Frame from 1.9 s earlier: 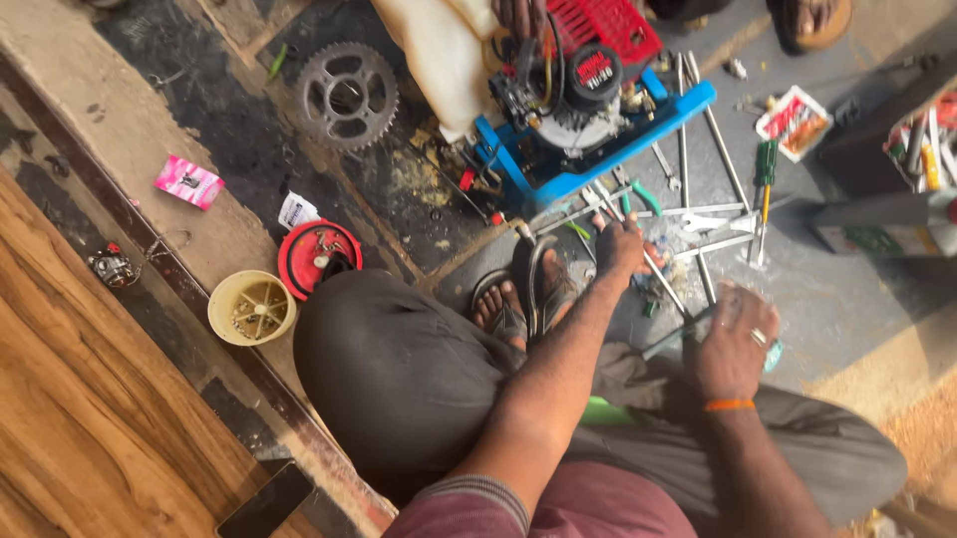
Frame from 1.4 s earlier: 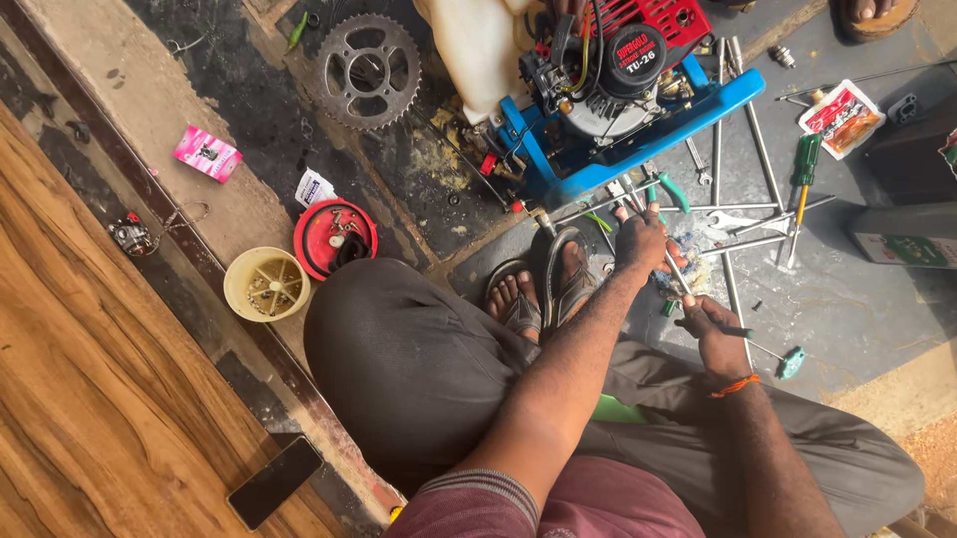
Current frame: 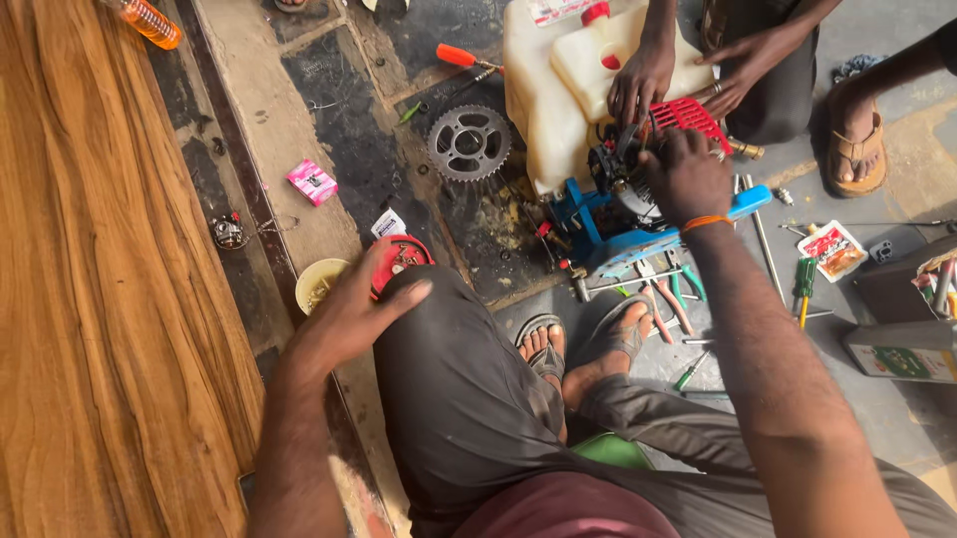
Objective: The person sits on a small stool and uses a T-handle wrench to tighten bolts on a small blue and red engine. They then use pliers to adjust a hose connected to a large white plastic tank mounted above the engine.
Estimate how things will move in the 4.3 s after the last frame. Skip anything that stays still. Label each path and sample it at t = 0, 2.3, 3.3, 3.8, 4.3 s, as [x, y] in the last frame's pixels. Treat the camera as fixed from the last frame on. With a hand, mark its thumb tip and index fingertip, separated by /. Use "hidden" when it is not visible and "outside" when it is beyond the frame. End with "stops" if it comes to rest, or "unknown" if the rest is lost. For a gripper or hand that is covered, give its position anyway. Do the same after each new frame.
blue and red engine sprayer with white tank: [613, 127] [610, 158] [602, 123] [620, 136] [608, 163]
left hand: [428, 286]/[386, 232] [476, 22]/[463, 46] [501, 91]/[496, 73] [498, 147]/[480, 113] [493, 213]/[474, 171]
right hand: [648, 160]/[675, 133] [689, 232]/[664, 241] [661, 287]/[653, 263] [722, 318]/[755, 303] [737, 335]/[761, 326]

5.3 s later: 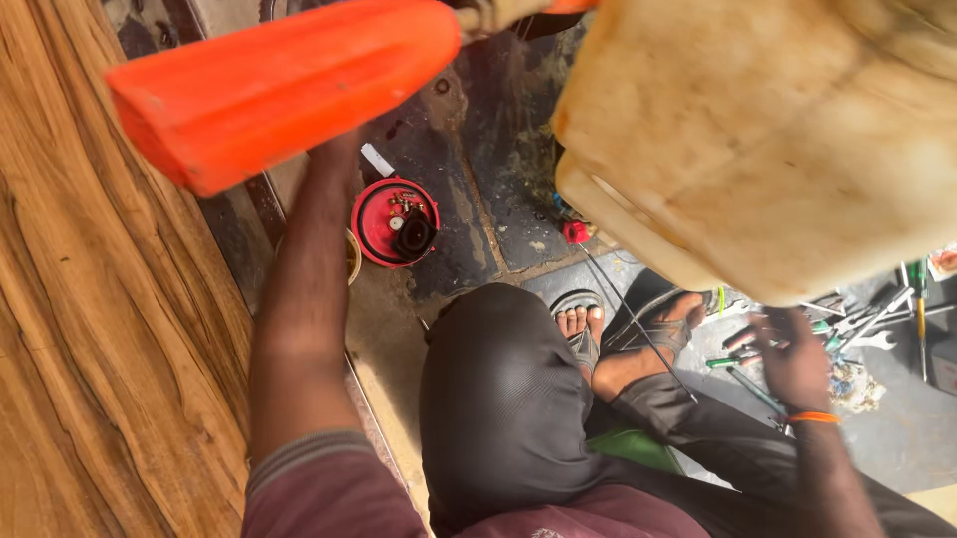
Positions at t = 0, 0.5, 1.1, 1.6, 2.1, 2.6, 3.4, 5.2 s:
blue and red engine sprayer with white tank: [763, 149] [763, 149] [721, 140] [689, 94] [665, 152] [683, 157] [687, 153] hidden
metal sprocket: [382, 43] [318, 23] stops
thin black rod: [636, 321] [620, 273] [614, 270] [610, 267] [605, 267] [645, 297] [541, 236] [541, 236]
left hand: [378, 76]/[341, 49] [409, 283]/[470, 272] [628, 53]/outside outside outside outside outside unknown
right hand: [748, 326]/[766, 316] [646, 308]/[653, 300] [635, 249]/[646, 227] [634, 255]/[643, 255] [636, 257]/[652, 240] [560, 252]/[609, 212] [586, 268]/[614, 240] [710, 219]/[699, 214]

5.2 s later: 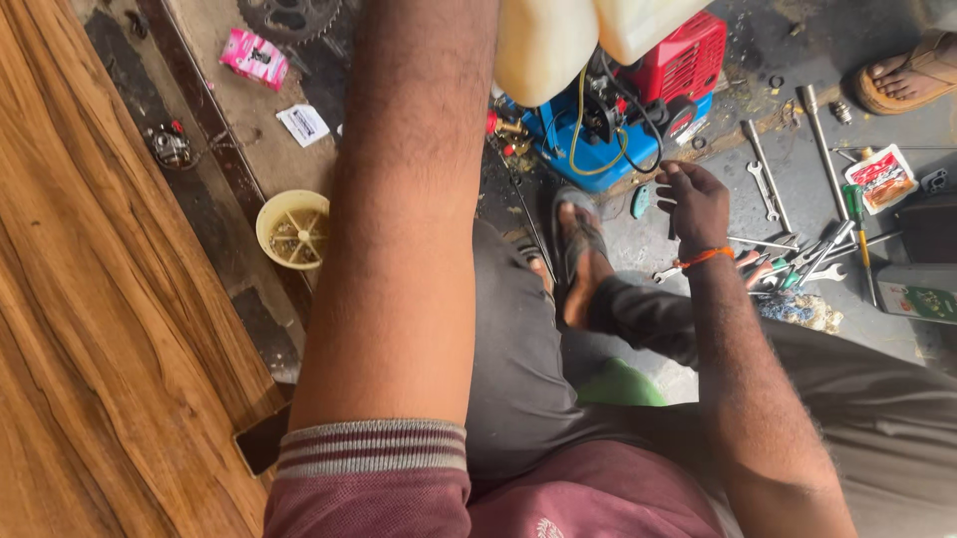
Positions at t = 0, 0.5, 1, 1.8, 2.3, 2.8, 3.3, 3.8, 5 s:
blue and red engine sprayer with white tank: hidden outside [626, 29] [604, 51] stops
yellowish fuel hose: [586, 167] [586, 167] [586, 167] [579, 118] [602, 130] [595, 132] hidden hidden [629, 146]
right hand: [669, 165]/[659, 165] [616, 128]/[621, 131] [629, 151]/[620, 148] [611, 152]/[599, 146] [617, 198]/[611, 189] [608, 149]/[581, 148] [564, 113]/[552, 112] [547, 165]/[546, 133] [673, 161]/[659, 152]

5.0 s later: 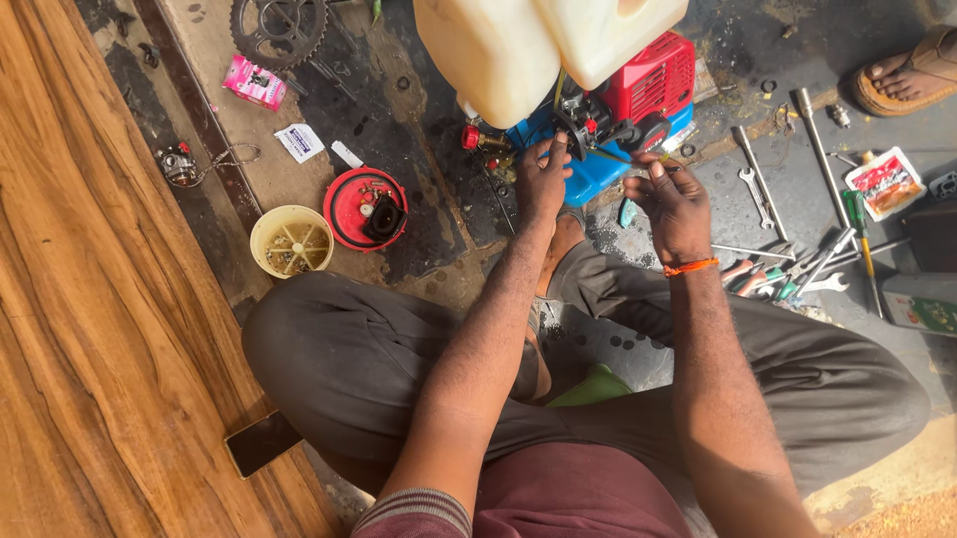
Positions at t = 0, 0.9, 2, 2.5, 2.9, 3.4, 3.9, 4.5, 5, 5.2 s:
yellowish fuel hose: [610, 154] [584, 186] [579, 172] [575, 183] [580, 185] [585, 182] [599, 165] stops
left hand: [565, 128]/[562, 138] [560, 133]/[554, 141] [564, 134]/[571, 148] [566, 163]/[579, 169] [573, 159]/[588, 163] [555, 157]/[552, 182] [569, 124]/[569, 138] [577, 120]/[583, 132] [582, 119]/[574, 134] [582, 118]/[586, 136]
right hand: [656, 168]/[643, 159] [613, 165]/[605, 165] [582, 180]/[604, 166] [589, 171]/[603, 166] [596, 177]/[600, 172] [616, 166]/[617, 161] [610, 162]/[613, 159] stops

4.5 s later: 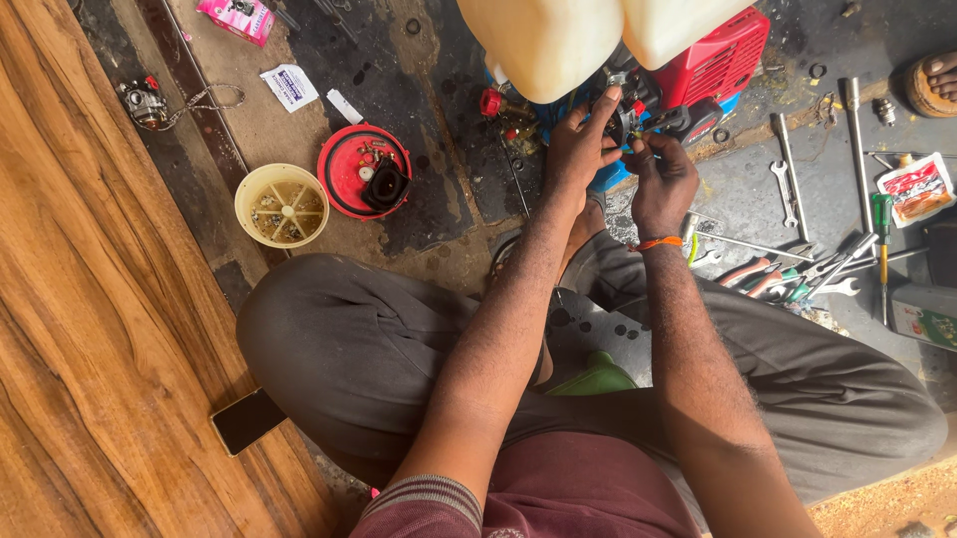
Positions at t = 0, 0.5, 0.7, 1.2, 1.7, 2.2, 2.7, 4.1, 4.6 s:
yellowish fuel hose: [628, 146] [625, 148] [625, 146] [621, 145] hidden hidden hidden [597, 150] [597, 150]
blue and white rag: hidden hidden hidden hidden hidden [790, 317] hidden hidden [710, 216]
left hand: [615, 92]/[614, 104] [620, 91]/[604, 104] [621, 90]/[617, 109] [618, 86]/[613, 103] [587, 88]/[593, 108] [574, 66]/[572, 104] [573, 74]/[562, 109] [674, 158]/[690, 168] [724, 200]/[740, 192]
right hand: [639, 142]/[641, 139] [637, 138]/[643, 141] [635, 141]/[643, 143] [635, 138]/[636, 137] [797, 226]/[828, 199] [727, 349]/[778, 328] [782, 316]/[809, 300] [886, 290]/[719, 214] [849, 223]/[798, 176]

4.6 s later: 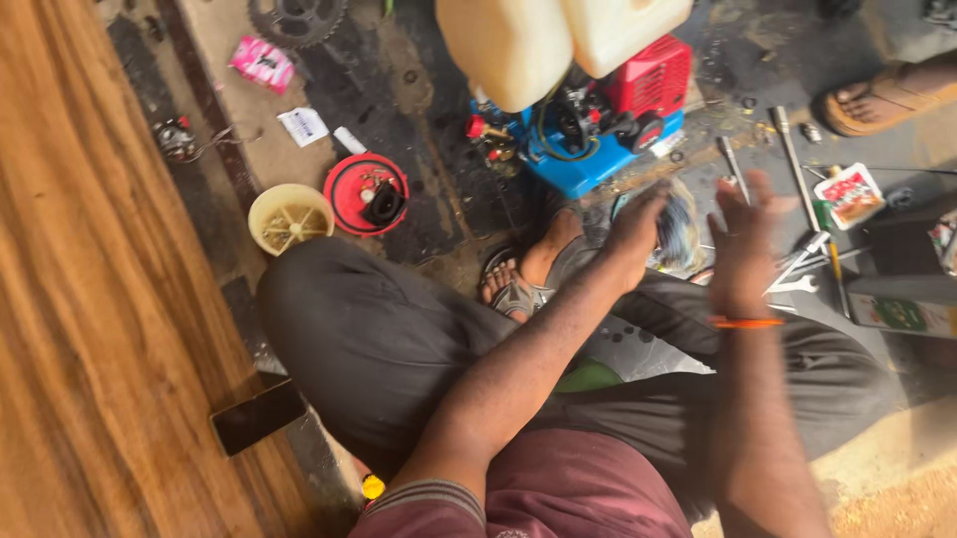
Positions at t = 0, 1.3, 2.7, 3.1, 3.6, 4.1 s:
blue and red engine sprayer with white tank: [568, 63] [568, 63] [568, 63] [568, 63] [568, 63] [605, 23]
blue and white rag: [676, 232] [681, 240] [695, 246] stops
left hand: [681, 206]/[695, 201] [560, 127]/[545, 114] [558, 141]/[534, 112] [546, 130]/[545, 106] unknown
right hand: [780, 205]/[738, 178] [653, 242]/[691, 220] [647, 245]/[661, 238] [644, 250]/[660, 241] [609, 278]/[637, 276] [596, 216]/[671, 157]

